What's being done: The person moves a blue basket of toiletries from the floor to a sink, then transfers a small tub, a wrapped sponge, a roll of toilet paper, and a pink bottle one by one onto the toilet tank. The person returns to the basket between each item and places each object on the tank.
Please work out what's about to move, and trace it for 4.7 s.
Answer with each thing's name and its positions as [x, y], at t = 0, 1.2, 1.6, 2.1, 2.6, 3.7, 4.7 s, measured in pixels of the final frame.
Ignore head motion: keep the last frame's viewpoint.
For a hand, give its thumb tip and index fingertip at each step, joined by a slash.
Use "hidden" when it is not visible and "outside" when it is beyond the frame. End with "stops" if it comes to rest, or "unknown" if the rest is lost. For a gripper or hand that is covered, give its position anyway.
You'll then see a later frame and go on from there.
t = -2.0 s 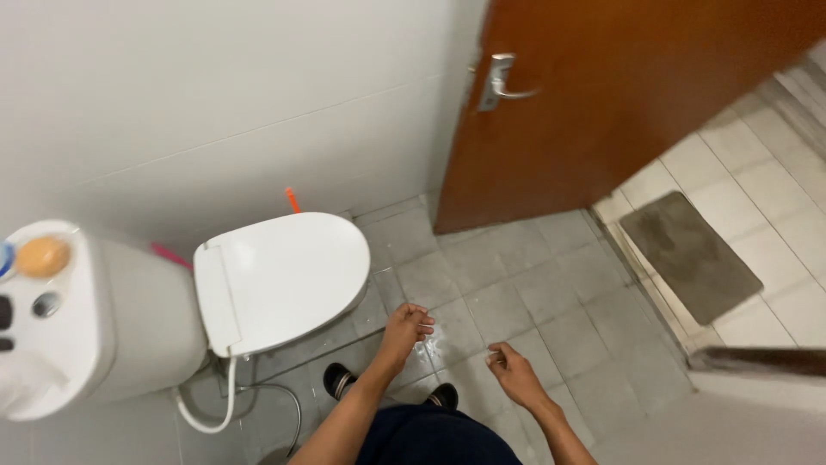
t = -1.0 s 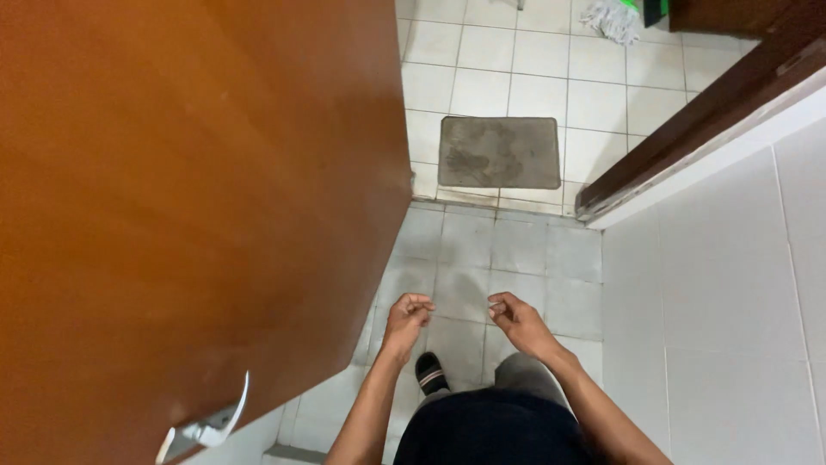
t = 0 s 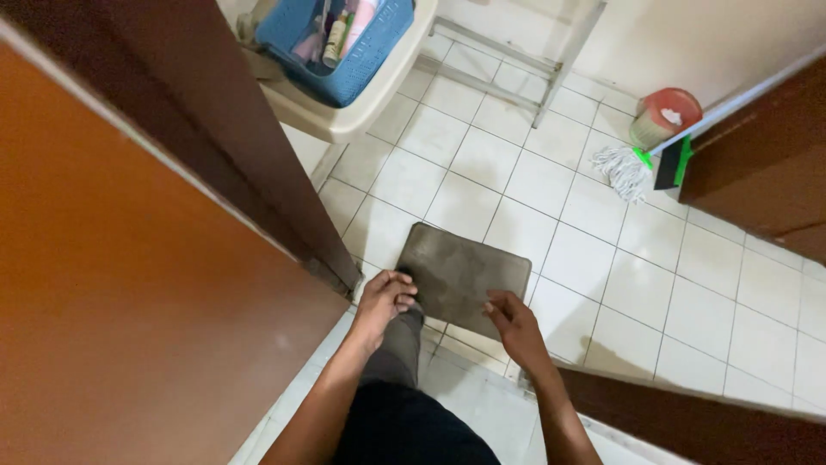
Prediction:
small pink bottle with white cap: [307, 48] [307, 48] [307, 48] [307, 48] [349, 62] [349, 45] [362, 48]
left hand: [399, 284]/[408, 282] [422, 82]/[425, 87] [399, 83]/[399, 79] [344, 54]/[332, 50] [343, 61]/[332, 56] [357, 55]/[327, 51] [383, 53]/[376, 53]
right hand: [489, 304]/[488, 295] [455, 78]/[447, 79] [440, 54]/[431, 55] [353, 20]/[344, 17] [359, 49]/[361, 51] [349, 23]/[353, 15] [360, 42]/[349, 38]

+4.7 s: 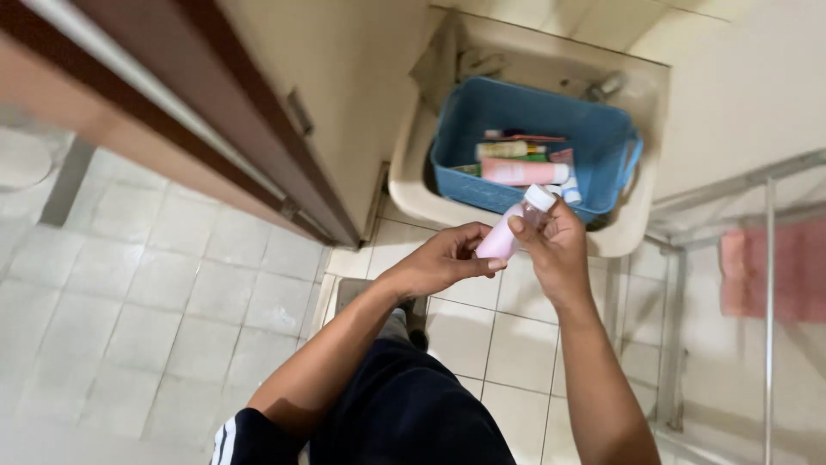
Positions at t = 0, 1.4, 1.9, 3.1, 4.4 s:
small pink bottle with white cap: [512, 226] outside outside outside outside
left hand: [498, 266]/[508, 249] outside outside outside outside
right hand: [512, 223]/[518, 204] outside outside outside outside

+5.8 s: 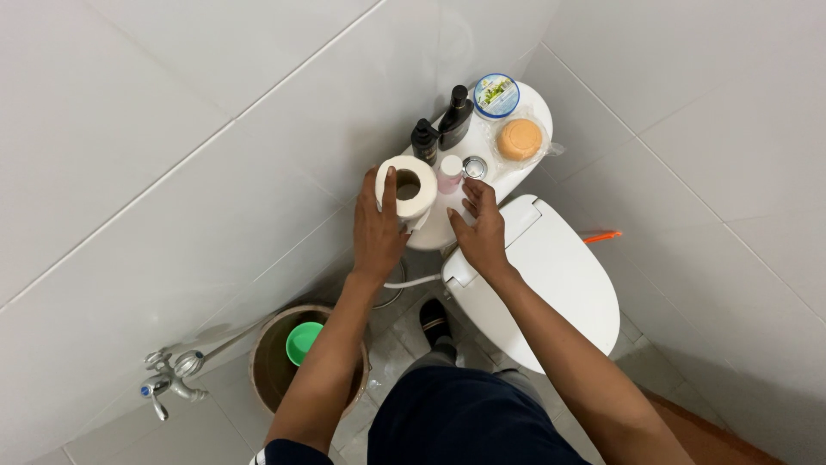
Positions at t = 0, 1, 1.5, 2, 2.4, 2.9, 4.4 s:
white toilet paper roll: [405, 191] [425, 185] [425, 185] [425, 185] hidden hidden hidden
left hand: [413, 221]/[387, 171] outside/[499, 461] unknown
right hand: [451, 210]/[468, 180] [521, 334]/[517, 328] [557, 396]/[561, 387] outside outside outside outside

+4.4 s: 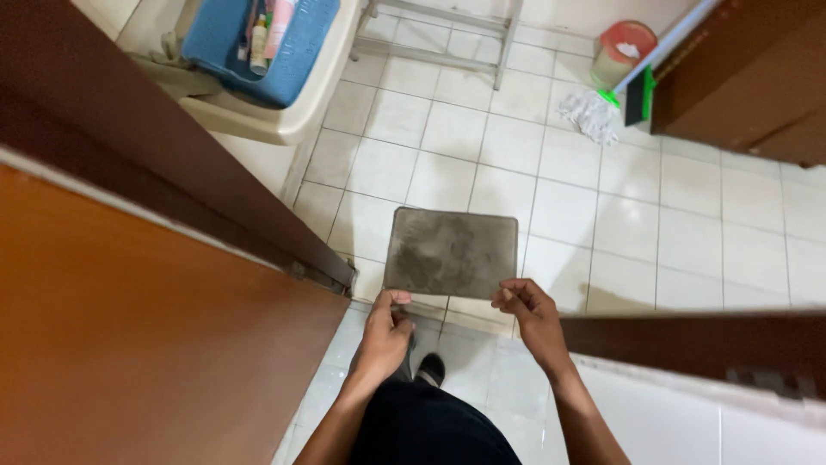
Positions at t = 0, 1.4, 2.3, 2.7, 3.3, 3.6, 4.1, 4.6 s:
blue plastic basket of toiletries: [262, 41] [262, 41] [334, 17] outside [341, 2] [340, 5] [348, 2] [340, 21]
large pink tube with white cap: [279, 26] [279, 26] [279, 26] [279, 26] [279, 26] outside outside outside
left hand: [406, 321]/[406, 298] [384, 64]/[384, 54] [316, 46]/[319, 57] [338, 52]/[333, 51] [335, 48]/[330, 42] [336, 47]/[330, 40] [334, 45]/[322, 35] [334, 51]/[308, 39]
right hand: [507, 292]/[500, 287] [456, 33]/[451, 43] outside outside outside outside outside outside

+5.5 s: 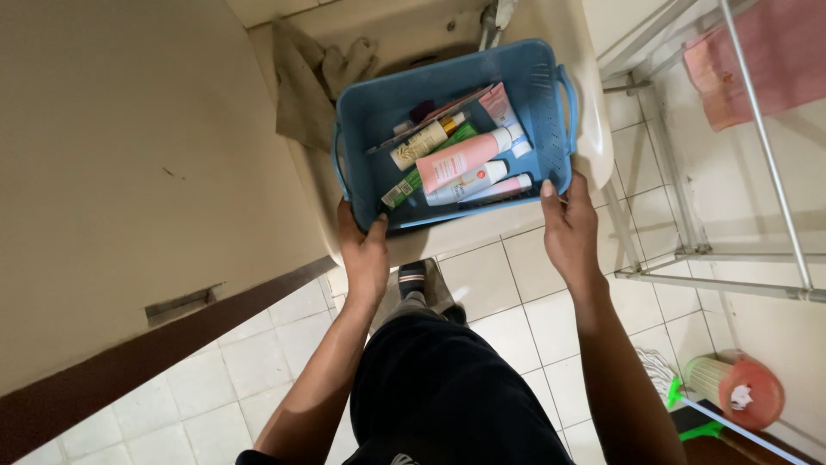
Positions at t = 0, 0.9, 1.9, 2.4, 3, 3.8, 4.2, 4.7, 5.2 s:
blue plastic basket of toiletries: [452, 139] [418, 74] [418, 74] [418, 74] [418, 74] hidden hidden hidden hidden
left hand: [380, 218]/[359, 186] [402, 240]/[361, 211] [352, 399]/[334, 377] outside/[287, 463] outside outside outside outside outside
right hand: [547, 183]/[554, 169] [499, 261]/[501, 248] [404, 352]/[406, 334] [325, 443]/[329, 418] [258, 416]/[262, 394] outside/[131, 451] outside/[63, 459] [89, 393]/[104, 376] outside

